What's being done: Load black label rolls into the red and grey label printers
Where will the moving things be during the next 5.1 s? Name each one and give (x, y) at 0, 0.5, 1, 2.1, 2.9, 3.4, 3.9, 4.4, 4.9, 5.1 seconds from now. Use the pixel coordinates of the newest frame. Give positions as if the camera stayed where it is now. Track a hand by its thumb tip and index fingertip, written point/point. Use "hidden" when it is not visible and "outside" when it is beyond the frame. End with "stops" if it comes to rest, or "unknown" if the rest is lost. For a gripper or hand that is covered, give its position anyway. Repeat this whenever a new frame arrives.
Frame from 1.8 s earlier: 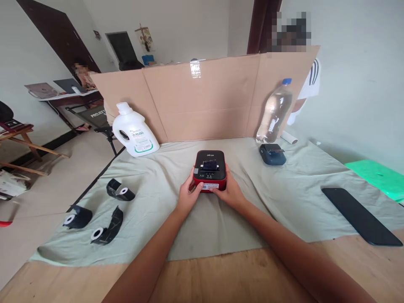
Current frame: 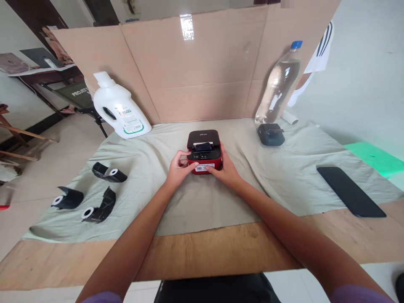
black label roll: (110, 173) (110, 173) (110, 173) (110, 173) (110, 173) (110, 173) (107, 175) (194, 147) (200, 144) (199, 148)
black label roll: hidden (204, 152) (204, 152) (149, 141) (149, 151) (138, 148) (134, 154) stops
left hand: (199, 163)/(191, 156) (197, 162)/(191, 155) (196, 162)/(191, 153) (147, 148)/(146, 146) (150, 156)/(146, 156) (137, 150)/(128, 149) (120, 175)/(119, 170) (198, 129)/(198, 135) (202, 143)/(198, 133) (201, 149)/(202, 139)
right hand: (206, 167)/(219, 140) (206, 167)/(217, 141) (207, 167)/(217, 141) (208, 166)/(217, 141) (208, 166)/(217, 141) (208, 167)/(216, 141) (208, 166)/(217, 141) (211, 136)/(206, 126) (209, 141)/(204, 139) (207, 145)/(203, 142)

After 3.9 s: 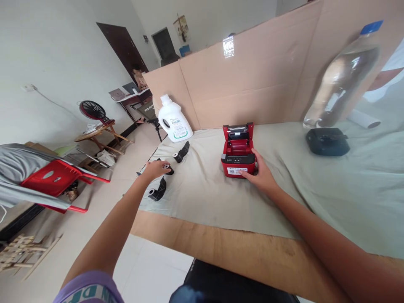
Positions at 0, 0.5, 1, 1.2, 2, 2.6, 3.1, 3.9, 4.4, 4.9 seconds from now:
black label roll: (166, 167) (227, 152) (234, 150) (233, 153) (236, 159) (237, 162) hidden hidden hidden hidden
black label roll: (181, 154) (181, 154) (181, 154) (181, 154) (181, 154) (181, 154) (181, 154) (175, 153) (179, 153) (147, 173)
left hand: (170, 170)/(170, 166) (232, 137)/(232, 141) (236, 148)/(232, 139) (235, 155)/(236, 145) (233, 159)/(234, 149) (226, 153)/(224, 152) (227, 153)/(222, 155) (178, 159)/(175, 150) (181, 159)/(180, 153) (147, 182)/(144, 177)
right hand: (241, 171)/(251, 147) (244, 143)/(240, 134) (243, 147)/(238, 145) (241, 151)/(237, 148) unknown

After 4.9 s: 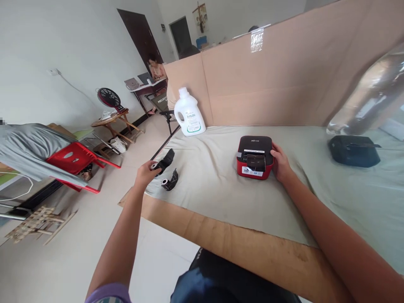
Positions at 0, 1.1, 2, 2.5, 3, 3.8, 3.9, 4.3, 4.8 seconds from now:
red and black label printer: (255, 157) (256, 158) (257, 157) (255, 157) (255, 156) (191, 137) stops
black label roll: hidden (145, 171) (156, 174) (149, 176) stops
black label roll: (161, 164) (159, 176) stops
left hand: (160, 172)/(157, 167) (150, 173)/(138, 169) (156, 180)/(153, 171) (154, 176)/(154, 168) (237, 157)/(240, 151) (184, 135)/(185, 136) (183, 135)/(185, 135) (223, 162)/(229, 157) (254, 198)/(260, 184)
right hand: (269, 151)/(268, 142) (269, 152)/(268, 144) (269, 151)/(268, 143) (269, 151)/(269, 143) (252, 176)/(261, 153) (186, 145)/(192, 127) unknown

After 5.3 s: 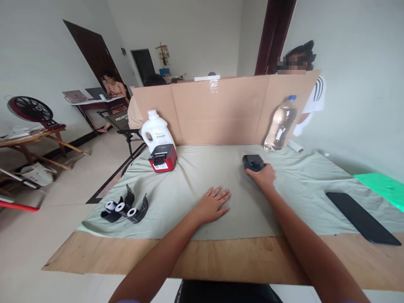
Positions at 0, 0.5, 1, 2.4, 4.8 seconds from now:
small grey label printer: (253, 163) (225, 173) stops
left hand: (229, 209)/(232, 195) (226, 211)/(234, 205) (211, 174)/(212, 169) (212, 179)/(216, 173) (222, 177)/(218, 172)
right hand: (248, 170)/(263, 166) (219, 179)/(233, 175) (217, 181)/(233, 171) (217, 182)/(231, 171) (177, 177)/(178, 172)

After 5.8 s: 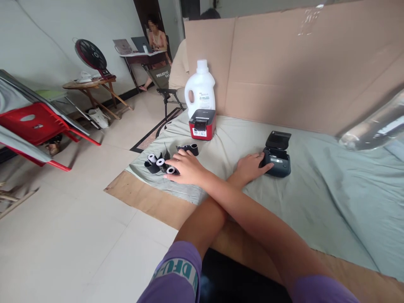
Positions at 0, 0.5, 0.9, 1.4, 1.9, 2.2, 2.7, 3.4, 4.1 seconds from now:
small grey label printer: (276, 157) (281, 158) (311, 163) stops
black label roll: (172, 171) (177, 168) (239, 144) (274, 138) (281, 148) (282, 150) (280, 146) (276, 147) (273, 142)
right hand: (166, 175)/(168, 167) (178, 173)/(175, 168) (246, 150)/(244, 139) (291, 145)/(285, 133) (297, 148)/(288, 139) (294, 147)/(287, 141) (296, 134)/(295, 133) (292, 134)/(290, 143) (286, 132)/(287, 147)

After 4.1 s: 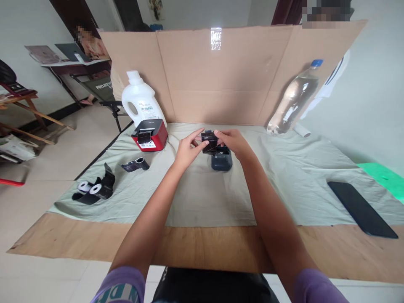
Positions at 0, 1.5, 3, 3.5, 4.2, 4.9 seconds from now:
black label roll: (210, 141) (219, 147) (209, 172) (202, 184) (211, 159) (214, 153)
left hand: (209, 142)/(206, 130) (217, 145)/(214, 149) (215, 152)/(221, 153) (196, 145)/(198, 144) (202, 150)/(205, 149) (212, 154)/(206, 145)
right hand: (213, 131)/(218, 143) (228, 143)/(220, 138) (223, 155)/(217, 152) (200, 180)/(205, 178) (214, 157)/(211, 146) (217, 146)/(216, 146)

